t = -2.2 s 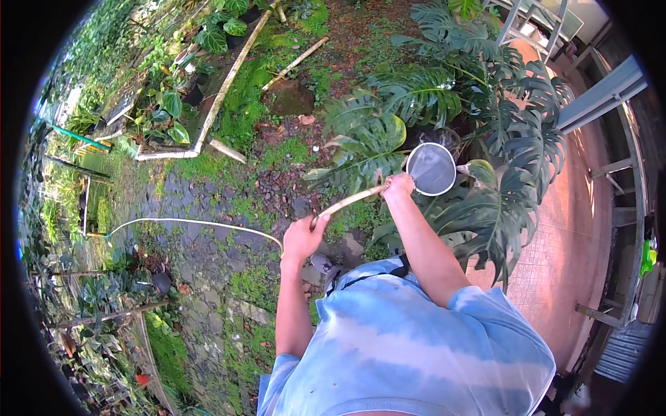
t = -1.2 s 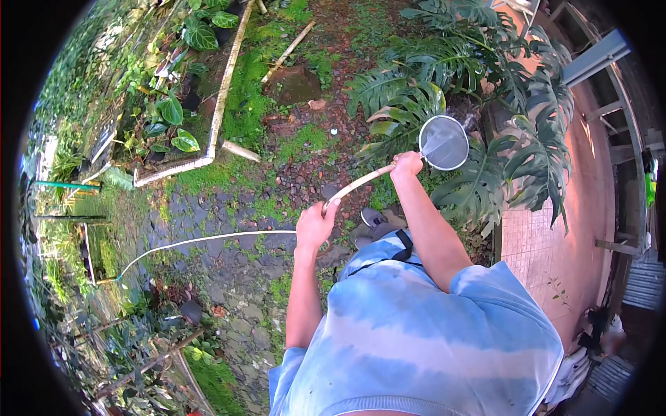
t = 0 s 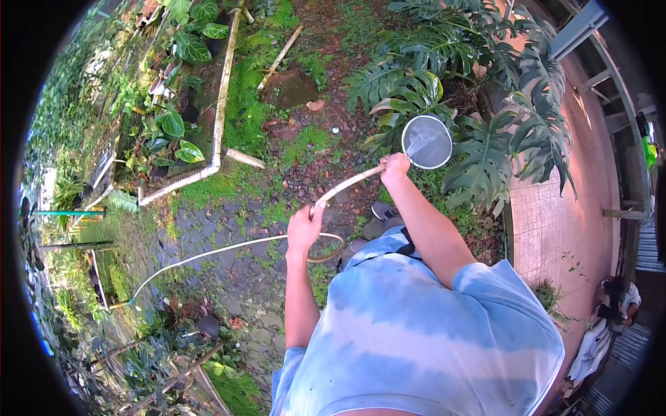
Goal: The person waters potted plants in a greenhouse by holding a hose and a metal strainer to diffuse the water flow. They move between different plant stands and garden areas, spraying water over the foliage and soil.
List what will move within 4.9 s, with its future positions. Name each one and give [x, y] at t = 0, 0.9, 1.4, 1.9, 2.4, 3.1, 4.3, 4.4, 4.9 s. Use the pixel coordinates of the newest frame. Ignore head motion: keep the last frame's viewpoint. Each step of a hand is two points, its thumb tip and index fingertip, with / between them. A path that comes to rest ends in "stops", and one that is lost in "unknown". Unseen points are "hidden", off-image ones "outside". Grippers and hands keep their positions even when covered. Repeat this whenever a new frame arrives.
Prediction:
round metal mesh strainer: [427, 142] [443, 152] [312, 137] [187, 249] [182, 307] [182, 294] [188, 344] [184, 337] [174, 343]
cream garden hose: [346, 184] [373, 214] [322, 236] [255, 296] [240, 300] [244, 314] [245, 353] [241, 362] [227, 347]
left hand: [323, 205]/[313, 219] [353, 244]/[344, 257] [318, 276]/[319, 285] [268, 324]/[280, 327] [258, 318]/[273, 322] [264, 360]/[279, 355] [260, 391]/[269, 386] [254, 404]/[262, 399] [244, 372]/[254, 377]
right hand: [395, 155]/[397, 154] [416, 170]/[412, 173] [322, 165]/[321, 166] [210, 253]/[212, 254] [198, 295]/[200, 296] [198, 286]/[199, 288] [199, 331]/[201, 332] [197, 331]/[199, 332] [185, 333]/[188, 334]

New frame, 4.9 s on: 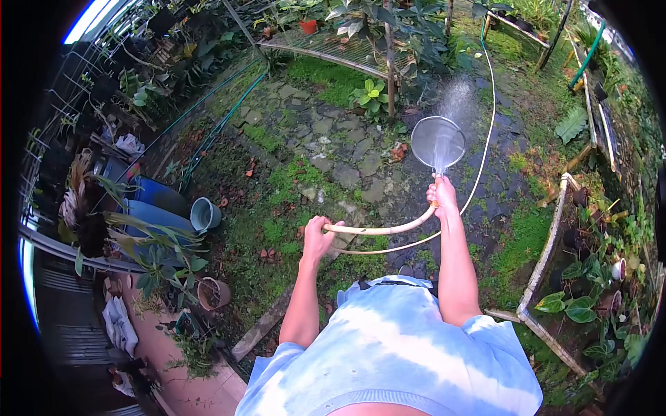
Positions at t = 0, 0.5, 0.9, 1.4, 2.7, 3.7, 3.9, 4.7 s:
round metal mesh strainer: [438, 142] [439, 140] [421, 131] [395, 130] [418, 148] [445, 131] [443, 132] [444, 26]
cream garden hose: [383, 231] [389, 224] [367, 223] [345, 222] [354, 223] [382, 216] [381, 217] [372, 175]
left hand: [342, 226]/[329, 230] [348, 217]/[335, 227] [325, 214]/[314, 224] [309, 219]/[296, 227] [315, 227]/[303, 230] [344, 222]/[329, 222] [342, 224]/[326, 223] [325, 212]/[319, 217]
right hand: [438, 174]/[434, 175] [439, 170]/[435, 170] [417, 165]/[414, 166] [395, 162]/[392, 164] [409, 174]/[407, 176] [436, 163]/[433, 163] [435, 165]/[433, 165] [436, 75]/[436, 79]

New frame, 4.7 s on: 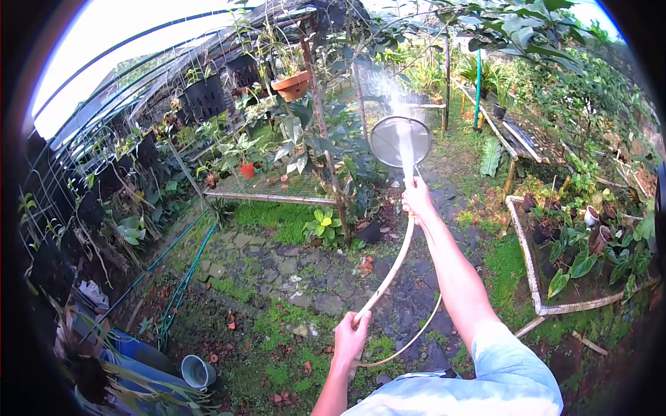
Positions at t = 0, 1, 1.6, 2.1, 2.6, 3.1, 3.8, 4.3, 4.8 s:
round metal mesh strainer: [401, 141] [446, 170] [421, 200] [391, 183] [392, 168] [418, 170] [426, 156] [449, 168] [537, 216]
cream garden hose: [393, 270] [445, 326] [407, 345] [387, 348] [382, 345] [388, 344] [398, 335] [402, 344] [450, 376]
left hand: [369, 314]/[362, 323] [419, 382]/[410, 390] [383, 398]/[374, 405] [366, 400]/[361, 407] [359, 398]/[353, 404] [358, 396]/[349, 401] [366, 389]/[356, 396] [367, 398]/[358, 403] outside
right hand: [406, 180]/[406, 183] [454, 217]/[451, 216] [429, 236]/[423, 238] [400, 234]/[400, 228] [401, 225]/[400, 220] [423, 223]/[417, 222] [429, 211]/[422, 210] [446, 224]/[438, 221] [518, 268]/[511, 262]

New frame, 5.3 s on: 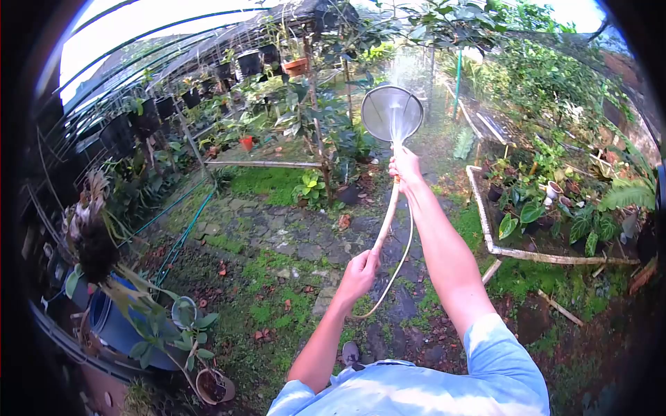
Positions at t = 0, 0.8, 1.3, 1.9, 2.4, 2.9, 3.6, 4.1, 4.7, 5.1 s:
round metal mesh strainer: [392, 114] [324, 109] [316, 136] [277, 141] [248, 156] [235, 161] [247, 154] [251, 158] [229, 152] [223, 152]
cream garden hose: [388, 217] [347, 242] [327, 262] [305, 269] [268, 280] [263, 282] [261, 280] [269, 284] [254, 284] [256, 285]
left hand: [375, 251]/[376, 267] [334, 287]/[342, 302] [311, 304]/[323, 314] [290, 309]/[297, 323] [256, 319]/[268, 332] [247, 321]/[259, 336] [250, 318]/[259, 331] [257, 321]/[265, 333] [244, 321]/[253, 335] [249, 324]/[258, 337]
right hand: [396, 147]/[391, 148] [340, 150]/[336, 153] [328, 175]/[324, 178] [297, 181]/[294, 186] [265, 194]/[261, 197] [257, 198]/[253, 200] [261, 196]/[257, 196] [267, 198]/[263, 201] [249, 194]/[246, 197] [248, 197]/[243, 200]

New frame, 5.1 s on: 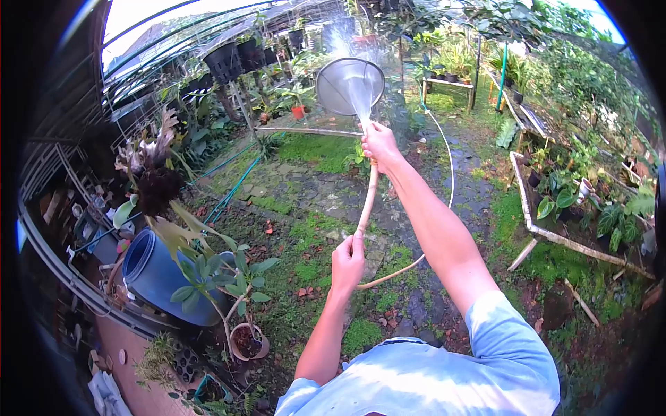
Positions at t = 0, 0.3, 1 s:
round metal mesh strainer: [350, 86] [355, 83] [363, 81]
cream garden hose: [369, 200] [375, 198] [380, 172]
left hand: [359, 235]/[362, 251] [363, 233]/[366, 249] [363, 205]/[365, 224]
right hand: [367, 125]/[360, 128] [373, 124]/[366, 126] [377, 108]/[373, 113]

